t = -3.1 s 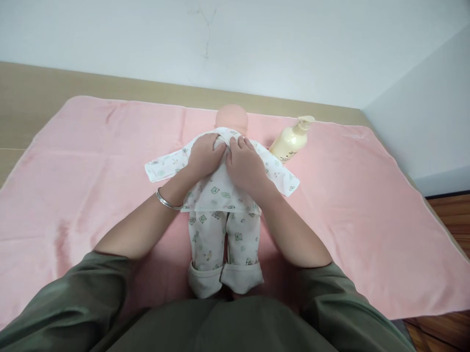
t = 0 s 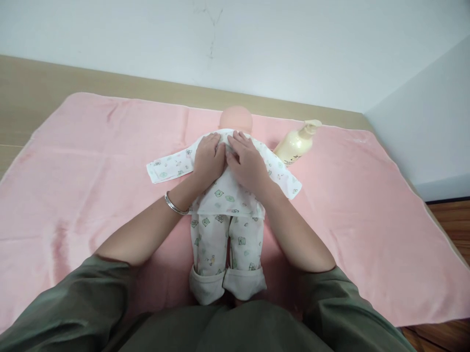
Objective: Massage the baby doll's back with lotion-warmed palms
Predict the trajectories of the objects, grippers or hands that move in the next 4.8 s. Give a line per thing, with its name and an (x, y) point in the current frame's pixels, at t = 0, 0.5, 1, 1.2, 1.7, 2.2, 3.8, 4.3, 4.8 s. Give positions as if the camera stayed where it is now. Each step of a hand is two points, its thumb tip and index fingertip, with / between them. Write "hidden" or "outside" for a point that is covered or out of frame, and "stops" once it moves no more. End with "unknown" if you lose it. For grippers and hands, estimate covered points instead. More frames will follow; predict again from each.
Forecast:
left hand: (220, 142)/(227, 143) (220, 142)/(224, 136) (220, 142)/(224, 136) (220, 143)/(223, 135) (221, 120)/(225, 115) (274, 71)/(290, 83) (236, 75)/(271, 71) (138, 21)/(277, 40) (265, 118)/(330, 127)
right hand: (230, 151)/(226, 135) (237, 147)/(241, 121) (239, 143)/(239, 120) (247, 142)/(242, 116) (290, 118)/(292, 84) (303, 111)/(314, 91) (153, 219)/(158, 155) (180, 190)/(202, 111) (237, 158)/(238, 91)

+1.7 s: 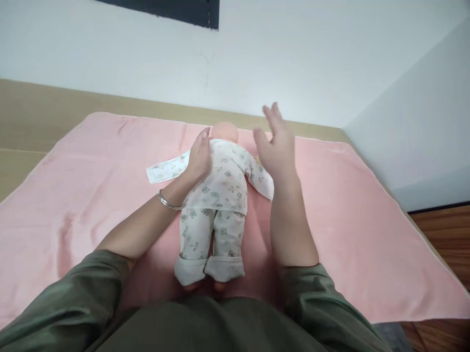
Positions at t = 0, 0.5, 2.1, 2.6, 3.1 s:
left hand: (207, 129)/(214, 126) (246, 94)/(263, 102) (208, 97)/(235, 94) (147, 70)/(230, 77) (224, 122)/(272, 129)
right hand: (257, 126)/(259, 102) (270, 122)/(281, 108) (147, 195)/(154, 149) (167, 170)/(185, 118) (209, 150)/(209, 106)

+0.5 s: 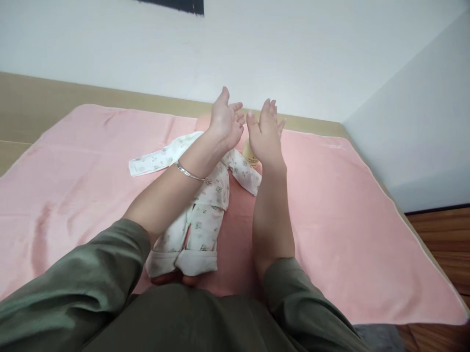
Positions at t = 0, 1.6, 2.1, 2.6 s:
left hand: (222, 83)/(244, 93) (164, 82)/(200, 81) (87, 50)/(183, 60) (177, 108)/(232, 117)
right hand: (247, 113)/(261, 99) (102, 186)/(113, 139) (119, 160)/(139, 105) (166, 139)/(166, 92)

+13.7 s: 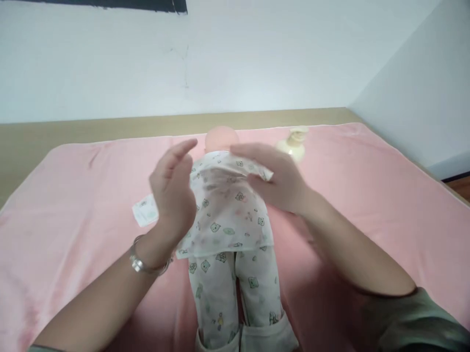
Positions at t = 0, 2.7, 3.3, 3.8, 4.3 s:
left hand: (178, 156)/(186, 141) (200, 165)/(204, 159) (201, 166)/(206, 160) stops

